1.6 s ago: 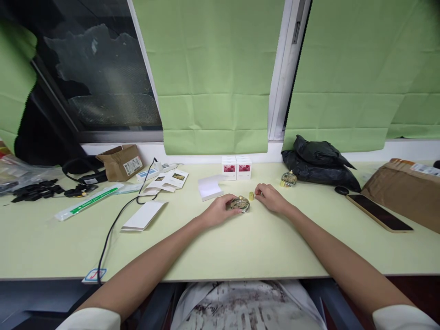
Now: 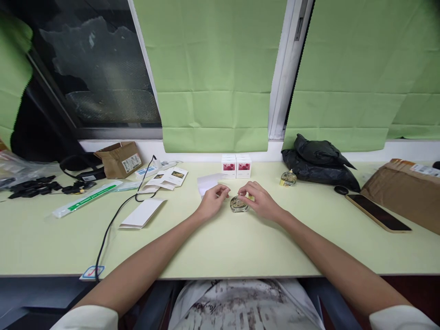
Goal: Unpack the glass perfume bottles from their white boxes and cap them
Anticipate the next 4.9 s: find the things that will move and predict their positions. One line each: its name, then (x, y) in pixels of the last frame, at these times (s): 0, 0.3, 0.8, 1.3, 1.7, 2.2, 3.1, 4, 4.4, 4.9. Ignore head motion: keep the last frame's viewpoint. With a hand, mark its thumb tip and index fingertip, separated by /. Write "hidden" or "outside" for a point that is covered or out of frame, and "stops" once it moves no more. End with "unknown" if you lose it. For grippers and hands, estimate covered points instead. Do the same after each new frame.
round glass perfume bottle: (239, 204) (239, 205) (242, 202) (282, 176) (303, 184) stops
right hand: (241, 198)/(240, 197) (240, 198)/(239, 197) (244, 193)/(244, 194) (286, 167)/(285, 168) (306, 173)/(309, 173) (306, 176)/(310, 173) (262, 190)/(261, 187) (255, 187)/(254, 189) (253, 191)/(249, 195) (253, 195)/(247, 193)

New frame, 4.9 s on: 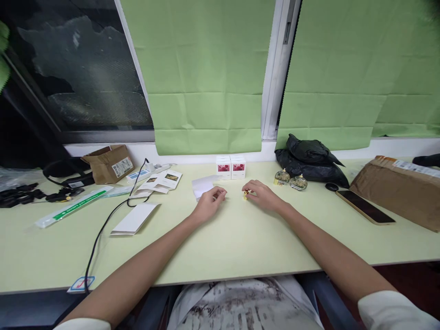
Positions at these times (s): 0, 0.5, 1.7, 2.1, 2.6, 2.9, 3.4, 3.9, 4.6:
yellow bottle cap: (245, 196) (246, 196) (245, 195) (255, 193) (285, 190) (288, 191) (288, 188) stops
right hand: (248, 195)/(242, 194) (247, 195)/(247, 192) (247, 195)/(247, 192) (256, 192)/(256, 189) (289, 186)/(287, 186) (293, 187)/(288, 186) (294, 184)/(290, 185) (294, 183)/(290, 185) (289, 184)/(294, 185)

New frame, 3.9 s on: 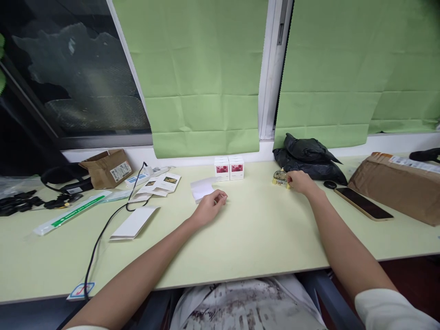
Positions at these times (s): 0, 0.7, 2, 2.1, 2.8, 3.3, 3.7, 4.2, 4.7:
white folded cardboard liner: (201, 189) (201, 189) (201, 189) (201, 189) (206, 190) (221, 185) (226, 192) (232, 203) (234, 199)
left hand: (226, 197)/(227, 199) (226, 197)/(227, 200) (227, 198)/(228, 201) (227, 198)/(228, 201) (203, 189)/(202, 179) (218, 187)/(216, 186) (222, 192)/(219, 191) (220, 191)/(227, 191) (231, 201)/(231, 196)
right hand: (293, 182)/(288, 184) (288, 183)/(293, 184) (298, 190)/(296, 191) (299, 187)/(297, 189) (256, 185)/(259, 189) (240, 192)/(240, 189) (239, 192)/(242, 181) (239, 198)/(235, 196) (241, 192)/(238, 188)

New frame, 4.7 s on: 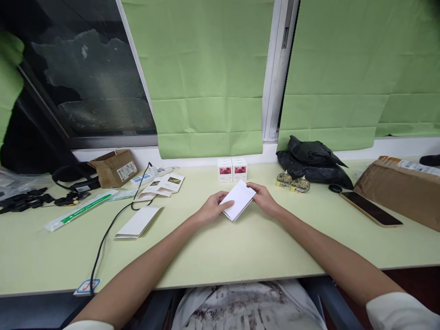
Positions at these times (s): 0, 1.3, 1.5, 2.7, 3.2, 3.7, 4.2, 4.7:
white folded cardboard liner: (237, 201) (238, 194) (237, 195) (152, 214) (150, 216) (138, 214) (129, 215) (129, 215)
white folded cardboard liner: (139, 222) (139, 222) (139, 222) hidden (153, 225) (145, 218) (136, 227) hidden
left hand: (234, 203)/(234, 197) (229, 194)/(232, 197) (229, 195)/(231, 198) (140, 214)/(133, 217) (151, 225)/(145, 218) (133, 224)/(134, 215) (205, 202)/(205, 197) (222, 175)/(221, 163)
right hand: (244, 193)/(241, 189) (244, 190)/(242, 187) (245, 190)/(241, 188) (242, 194)/(241, 196) (242, 196)/(241, 198) (242, 197)/(240, 200) (242, 197)/(240, 200) (243, 194)/(243, 198)

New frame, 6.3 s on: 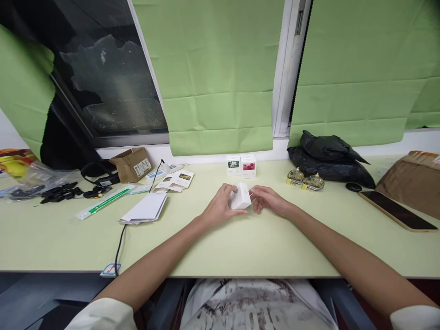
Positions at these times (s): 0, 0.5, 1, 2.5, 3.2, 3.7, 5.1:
left hand: (246, 213)/(239, 193) (246, 218)/(243, 195) (248, 214)/(242, 191) (242, 201)/(237, 189) (242, 202)/(238, 190) (245, 209)/(240, 190) (246, 212)/(242, 188)
right hand: (252, 191)/(250, 196) (250, 197)/(248, 197) (251, 198)/(248, 197) (252, 193)/(250, 196) (251, 195)/(244, 189) (249, 195)/(251, 195) (249, 196)/(254, 200)

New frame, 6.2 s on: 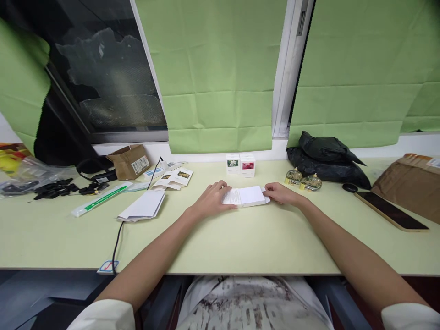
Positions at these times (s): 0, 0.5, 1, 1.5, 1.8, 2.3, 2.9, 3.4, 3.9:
white perfume box with red picture: (230, 197) (226, 195) (226, 195) (223, 194) (222, 192) (224, 188) (219, 181) (226, 182) (229, 183)
left hand: (237, 207)/(233, 190) (232, 204)/(230, 189) (232, 204)/(229, 189) (229, 202)/(225, 188) (228, 199)/(224, 186) (223, 182)/(224, 176) (215, 174)/(223, 178) (217, 174)/(227, 176) (227, 185)/(230, 179)
right hand: (263, 195)/(269, 196) (266, 193)/(271, 195) (267, 194)/(271, 197) (268, 195)/(271, 197) (267, 196)/(271, 197) (267, 193)/(270, 196) (264, 194)/(267, 195) (264, 181)/(265, 184) (247, 188)/(245, 192)

